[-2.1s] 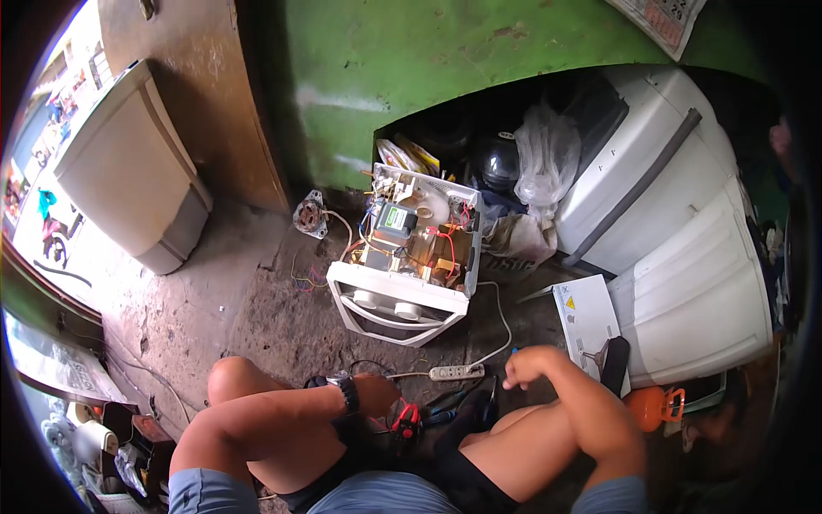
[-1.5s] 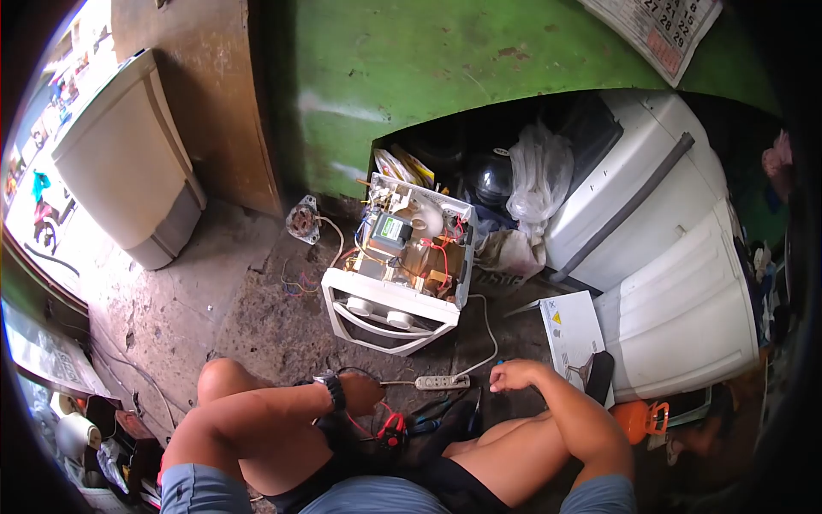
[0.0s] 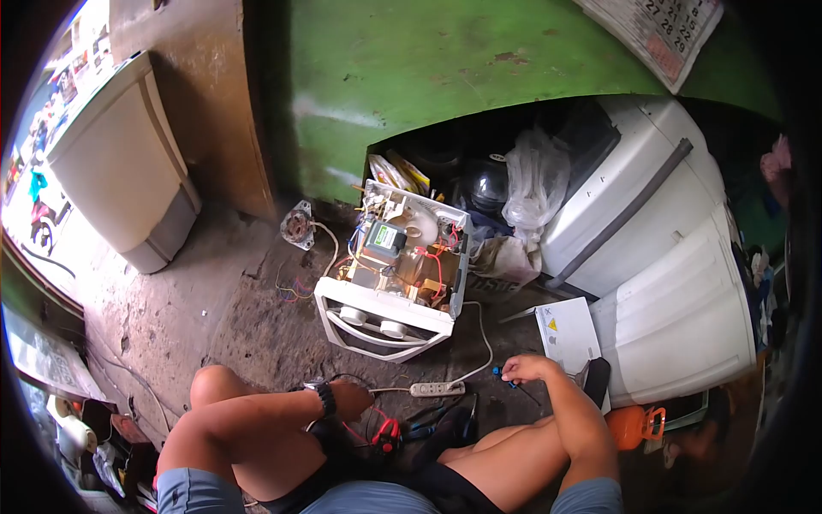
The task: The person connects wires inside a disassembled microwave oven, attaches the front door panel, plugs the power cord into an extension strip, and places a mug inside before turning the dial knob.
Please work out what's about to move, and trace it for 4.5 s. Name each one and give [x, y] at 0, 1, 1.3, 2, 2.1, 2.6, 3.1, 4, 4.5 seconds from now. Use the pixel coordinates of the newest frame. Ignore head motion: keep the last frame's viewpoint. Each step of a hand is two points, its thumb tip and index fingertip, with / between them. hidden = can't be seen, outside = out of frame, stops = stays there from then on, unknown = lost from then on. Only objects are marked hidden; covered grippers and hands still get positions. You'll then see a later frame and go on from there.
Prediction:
left hand: [356, 419]/[363, 406] [395, 447]/[409, 429] [385, 432]/[399, 428] [384, 425]/[394, 415] [384, 426]/[394, 416] [386, 433]/[390, 424] [400, 426]/[400, 420] [389, 415]/[391, 417] [374, 409]/[377, 410]
right hand: [500, 378]/[503, 377] [497, 373]/[502, 370] [428, 420]/[440, 418] [426, 407]/[442, 406] [428, 408]/[445, 408] [428, 408]/[442, 408] [449, 413]/[459, 420] [442, 410]/[447, 417] [448, 402]/[460, 410]

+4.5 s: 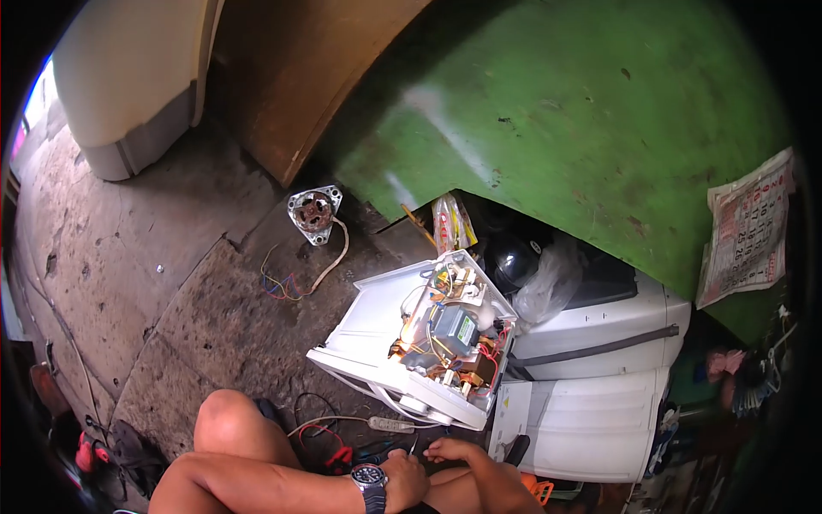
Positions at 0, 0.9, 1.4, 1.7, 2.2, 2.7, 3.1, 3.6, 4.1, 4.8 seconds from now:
microwave power cord with plug: [429, 427] [429, 427] [429, 427] [429, 427] [429, 427] [429, 427] [452, 408] [448, 399] [445, 389] [441, 387]
left hand: [412, 487]/[407, 484] [366, 476]/[363, 479] [378, 483]/[375, 479] [374, 486]/[371, 480] [374, 486]/[374, 480] [373, 478]/[366, 471] [415, 416]/[405, 402] [426, 425]/[420, 413] [423, 491]/[422, 477] [386, 500]/[395, 486]
right hand: [421, 454]/[426, 461] [452, 446]/[456, 450] [467, 432]/[467, 417] [474, 409]/[493, 381] [456, 410]/[456, 396] [470, 436]/[470, 428] [411, 429]/[418, 419] [409, 430]/[413, 423] [431, 423]/[435, 408] [427, 469]/[418, 450]

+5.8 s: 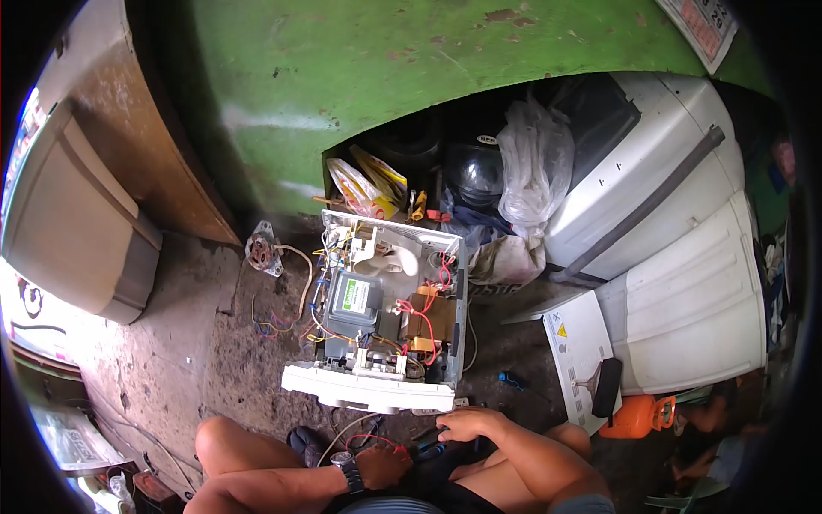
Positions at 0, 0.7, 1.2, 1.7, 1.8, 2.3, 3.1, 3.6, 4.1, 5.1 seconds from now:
left hand: [395, 480]/[408, 459] [396, 483]/[402, 471] [390, 489]/[400, 473] [389, 498]/[403, 480] [393, 499]/[404, 482] [392, 500]/[398, 486] [395, 492]/[402, 473] [343, 479]/[338, 463] [324, 427]/[321, 418] [343, 409]/[351, 404]
right hand: [440, 439]/[442, 429] [440, 450]/[449, 444] [441, 456]/[453, 451] [442, 462]/[452, 452] [441, 461]/[453, 453] [442, 463]/[455, 457] [440, 462]/[453, 456] [456, 415]/[465, 410] [458, 420]/[460, 409] [434, 422]/[432, 413]

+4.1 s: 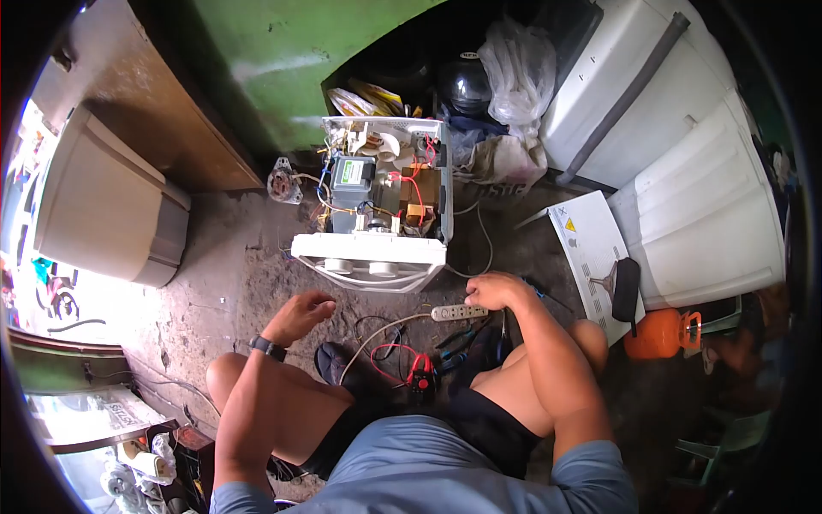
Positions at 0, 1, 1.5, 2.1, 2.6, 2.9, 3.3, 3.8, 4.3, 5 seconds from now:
white microwave door: [370, 279] [370, 279] [370, 279] [370, 279] [368, 280] [368, 278] [376, 279] [366, 316] [361, 331] [365, 319]
left hand: [335, 308]/[334, 304] [349, 283]/[359, 282] [356, 276]/[359, 272] [349, 280]/[356, 274] [308, 268]/[340, 267] [307, 267]/[342, 262] [320, 265]/[350, 263] [328, 308]/[342, 311] [332, 342]/[352, 339] [329, 338]/[355, 338]
right hand: [467, 303]/[470, 295] [445, 310]/[444, 304] [444, 286]/[445, 281] [469, 203]/[461, 198] [459, 156]/[454, 152] [457, 150]/[446, 151] [459, 180]/[448, 180] [454, 287]/[454, 287] [382, 297]/[390, 283] [385, 264]/[394, 265]

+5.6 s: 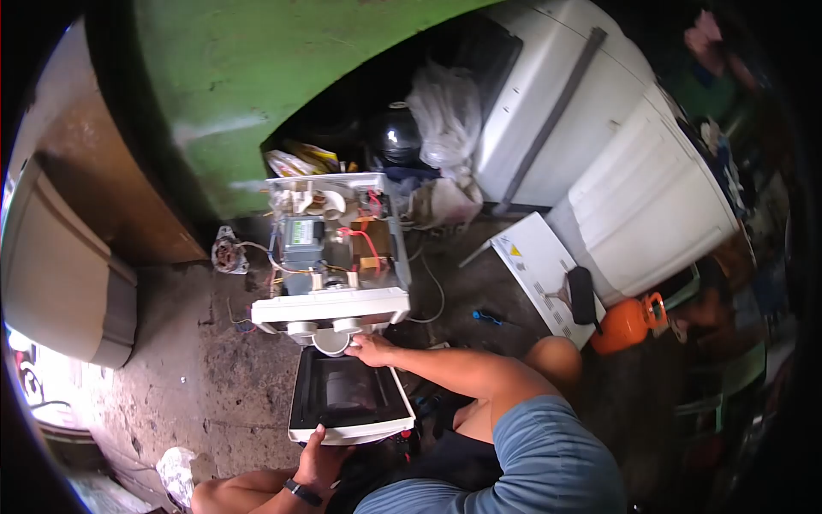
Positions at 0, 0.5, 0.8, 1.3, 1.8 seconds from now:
white microwave door: [349, 394] [347, 391] [339, 357] [334, 336] [334, 338]
white mug: [331, 339] [423, 352] [511, 284] [546, 240] [546, 244]
left hand: [321, 427]/[339, 422] [324, 430]/[336, 425] [311, 374]/[321, 371] [317, 342]/[319, 339] [311, 349]/[314, 346]
right hand: [344, 347]/[351, 337] [446, 365]/[444, 356] [528, 301]/[523, 299] [548, 254]/[545, 258] [548, 256]/[546, 260]

